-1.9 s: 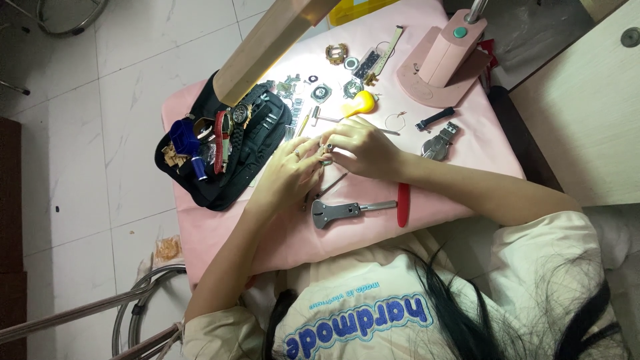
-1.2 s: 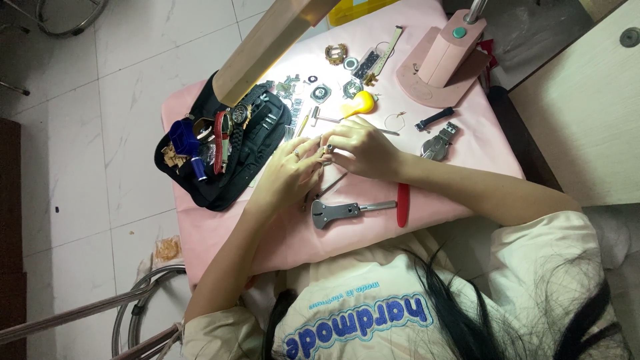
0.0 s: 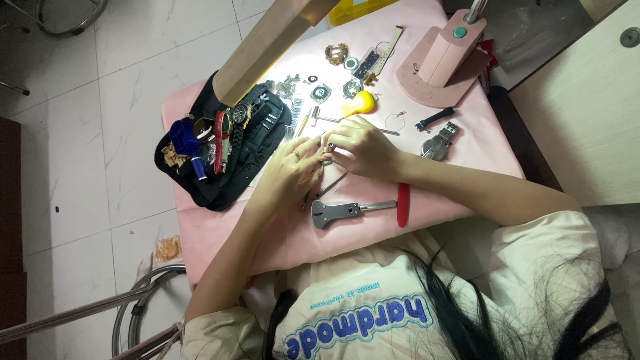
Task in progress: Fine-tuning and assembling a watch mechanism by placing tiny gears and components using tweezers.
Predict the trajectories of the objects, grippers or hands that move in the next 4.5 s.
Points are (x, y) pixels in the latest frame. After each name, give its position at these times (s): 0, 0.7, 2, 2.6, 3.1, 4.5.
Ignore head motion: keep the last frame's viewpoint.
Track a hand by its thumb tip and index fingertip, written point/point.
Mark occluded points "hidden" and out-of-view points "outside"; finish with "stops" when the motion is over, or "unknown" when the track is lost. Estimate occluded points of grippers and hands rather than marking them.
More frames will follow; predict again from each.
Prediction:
right hand: (323, 154)/(331, 150) (327, 150)/(334, 145) (321, 142)/(323, 139) (322, 145)/(321, 143) (322, 146)/(321, 143) (321, 153)/(325, 152)

